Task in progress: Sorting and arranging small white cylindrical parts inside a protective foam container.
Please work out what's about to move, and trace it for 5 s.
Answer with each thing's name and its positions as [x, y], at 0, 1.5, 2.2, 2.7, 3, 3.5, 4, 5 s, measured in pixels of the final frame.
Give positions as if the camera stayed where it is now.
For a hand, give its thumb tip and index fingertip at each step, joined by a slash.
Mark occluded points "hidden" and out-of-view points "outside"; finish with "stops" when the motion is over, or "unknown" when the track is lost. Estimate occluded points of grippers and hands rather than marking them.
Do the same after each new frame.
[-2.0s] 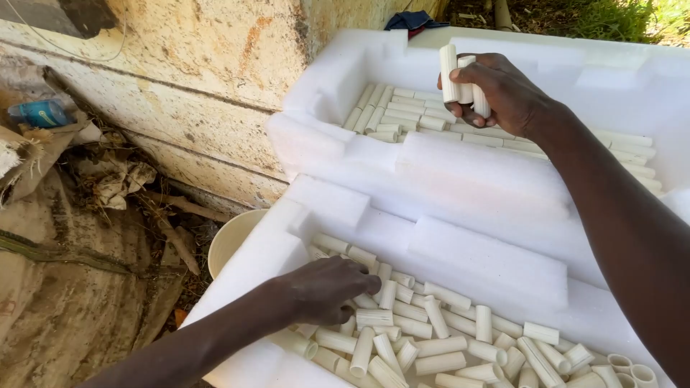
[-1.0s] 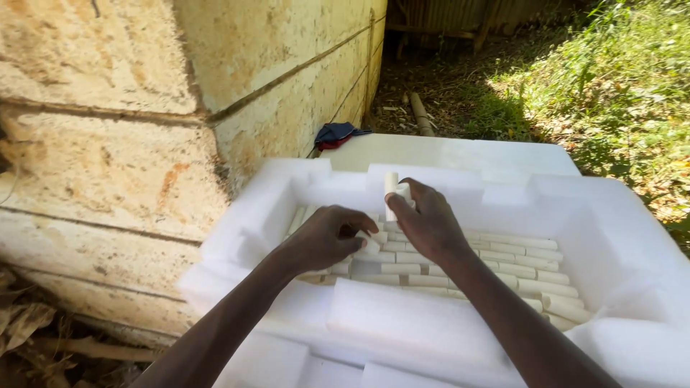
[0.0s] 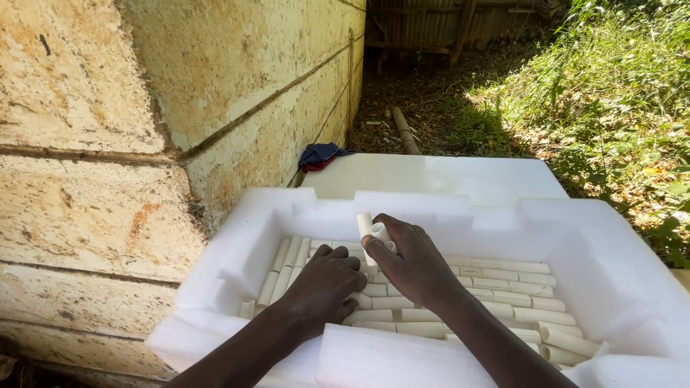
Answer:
bunch of short white tubes: [373, 236] [373, 251] [373, 260] [368, 276] [364, 274] [366, 262] [363, 257] [366, 276]
bunch of short white tubes: [357, 300] [314, 264] [308, 288] [309, 291] [312, 286] [317, 279] [316, 303] [313, 362]
left hand: [350, 301]/[349, 295] [321, 263]/[334, 256] [313, 281]/[322, 279] [309, 284]/[320, 280] [313, 289]/[322, 285] [344, 290]/[343, 286] [346, 330]/[334, 338] [330, 349]/[333, 351]
right hand: [366, 238]/[377, 253] [367, 253]/[371, 266] [369, 262]/[371, 272] [370, 282]/[363, 268] [367, 280]/[353, 265] [361, 273]/[354, 258] [347, 268]/[359, 252] [359, 293]/[361, 279]

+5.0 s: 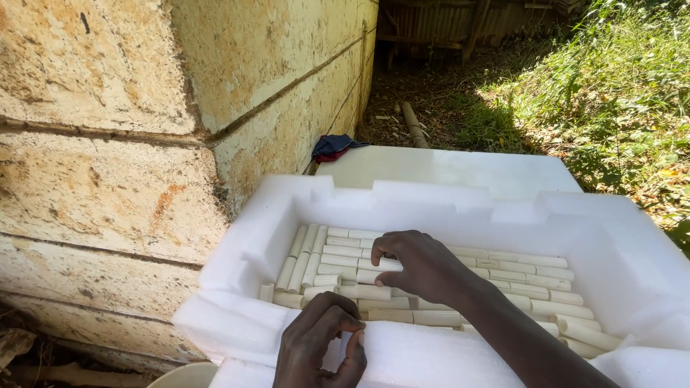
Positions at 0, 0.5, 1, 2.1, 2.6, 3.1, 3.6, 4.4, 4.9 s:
bunch of short white tubes: [385, 265] [386, 276] [397, 248] [411, 260] hidden hidden hidden hidden hidden
bunch of short white tubes: [337, 345] [338, 346] [336, 307] hidden hidden hidden hidden hidden hidden
left hand: [354, 333]/[357, 335] [351, 332]/[359, 331] [351, 332]/[340, 294] [348, 331]/[358, 319] outside outside outside outside outside
right hand: [378, 282]/[380, 268] [382, 297]/[384, 286] [385, 255]/[386, 245] [411, 265]/[405, 261] [417, 274]/[416, 269] outside outside outside outside

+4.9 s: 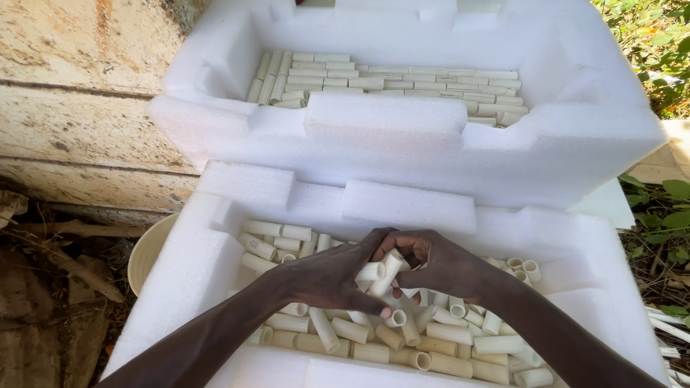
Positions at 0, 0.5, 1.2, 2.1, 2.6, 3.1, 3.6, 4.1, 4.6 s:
bunch of short white tubes: [377, 274] [376, 262] [373, 252] [370, 245] [366, 242] [368, 253] [369, 253] [365, 241] [367, 177]
bunch of short white tubes: hidden hidden hidden hidden [484, 283] [462, 284] [466, 284] [454, 254] [492, 185]
left hand: [388, 315]/[399, 247] [385, 292]/[391, 261] [373, 276]/[387, 269] [396, 260]/[401, 254] [393, 255]/[406, 237] [392, 264]/[405, 253] [392, 266]/[404, 254] [401, 264]/[391, 245] [413, 188]/[400, 181]
right hand: [390, 284]/[372, 265] [374, 286]/[360, 258] [383, 255]/[373, 232] [384, 246]/[386, 238] [465, 246]/[466, 248] [464, 301]/[451, 262] [465, 292]/[439, 281] [447, 255]/[424, 248] [475, 178]/[455, 182]

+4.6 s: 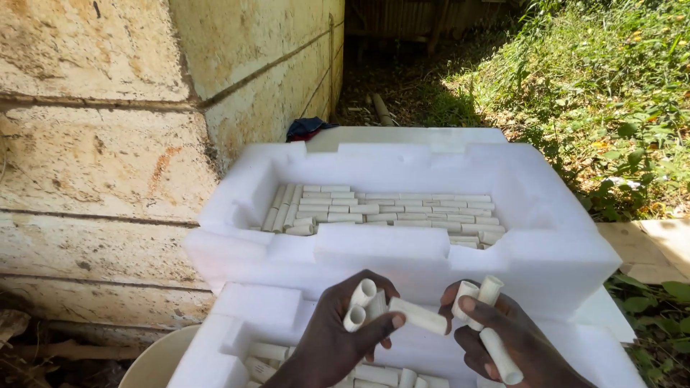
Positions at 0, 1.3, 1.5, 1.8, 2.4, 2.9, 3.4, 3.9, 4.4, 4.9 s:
bunch of short white tubes: [364, 305] [317, 182] [317, 182] [326, 185] [311, 187] [286, 177] [294, 185] [304, 184] [315, 181] [306, 184]
bunch of short white tubes: [478, 307] [386, 194] [387, 182] [394, 167] [370, 153] [346, 186] [375, 184] [373, 174] [367, 172] [362, 180]
left hand: [405, 316]/[394, 308] [338, 185]/[333, 181] [339, 185]/[332, 183] [348, 191]/[346, 184] [319, 167]/[325, 166] [291, 161]/[291, 152] [302, 179]/[302, 169] [318, 185]/[311, 171] [331, 183]/[327, 161] [325, 185]/[329, 174]
right hand: [461, 301]/[445, 303] [380, 201]/[380, 193] [380, 194]/[382, 196] [376, 162]/[372, 165] [352, 137]/[355, 142] [315, 194]/[320, 196] [384, 190]/[383, 181] [348, 178]/[350, 181] [341, 179]/[340, 174] [370, 184]/[367, 172]

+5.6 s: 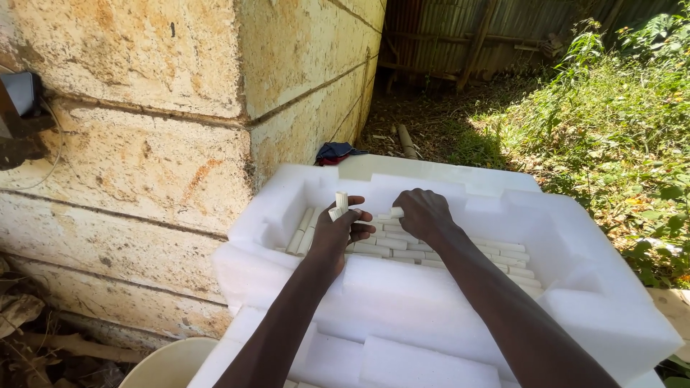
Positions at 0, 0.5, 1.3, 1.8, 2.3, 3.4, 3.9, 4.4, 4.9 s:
bunch of short white tubes: [340, 208] [345, 210] [365, 208] [366, 209] [366, 209] [386, 227] stops
bunch of short white tubes: [397, 212] [399, 216] [411, 210] [402, 212] [408, 212] [434, 215] [429, 212] [425, 216] [419, 221]
left hand: [358, 213]/[362, 202] [364, 216]/[368, 207] [375, 221]/[374, 215] [377, 222]/[376, 216] [376, 222]/[375, 216] [386, 237]/[398, 220] stops
right hand: [405, 216]/[402, 215] [405, 224]/[402, 221] [402, 219]/[407, 218] [404, 212]/[408, 209] [405, 216]/[411, 213] [423, 220]/[420, 218] [426, 221]/[423, 215] [426, 225]/[424, 216] [422, 230]/[416, 215]

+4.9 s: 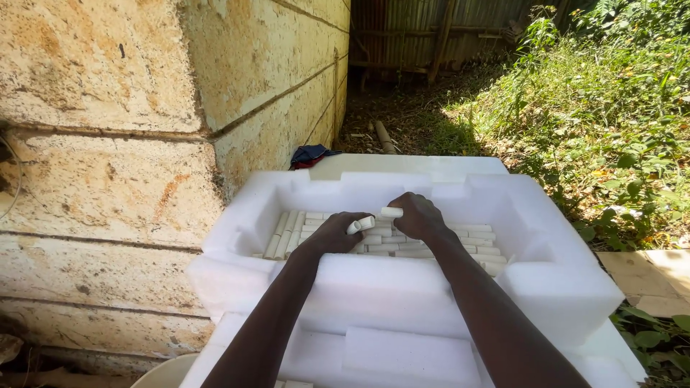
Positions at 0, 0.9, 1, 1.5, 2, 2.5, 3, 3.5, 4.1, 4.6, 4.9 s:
bunch of short white tubes: [361, 225] [353, 214] [352, 213] [352, 216] [350, 219] [350, 220] [350, 221] [352, 222] [445, 191] [406, 198] [401, 205]
bunch of short white tubes: [394, 212] [428, 183] [435, 184] [414, 209] [409, 214] [408, 218] [410, 205] [413, 192] hidden hidden hidden
left hand: [363, 235]/[373, 217] [357, 219]/[365, 207] [358, 218]/[363, 208] [356, 225]/[361, 212] [358, 227]/[361, 215] [356, 229]/[360, 219] [355, 231]/[360, 222] [359, 232]/[363, 223] [454, 201]/[448, 203] [407, 206]/[406, 197] [398, 218]/[393, 203]
right hand: [397, 220]/[390, 207] [405, 165]/[405, 168] [406, 165]/[407, 170] [411, 213]/[414, 208] [411, 218]/[412, 210] [414, 221]/[414, 212] [409, 220]/[411, 217] [402, 193]/[407, 201] [456, 147]/[439, 166] [421, 202]/[415, 196] [419, 212]/[413, 208]

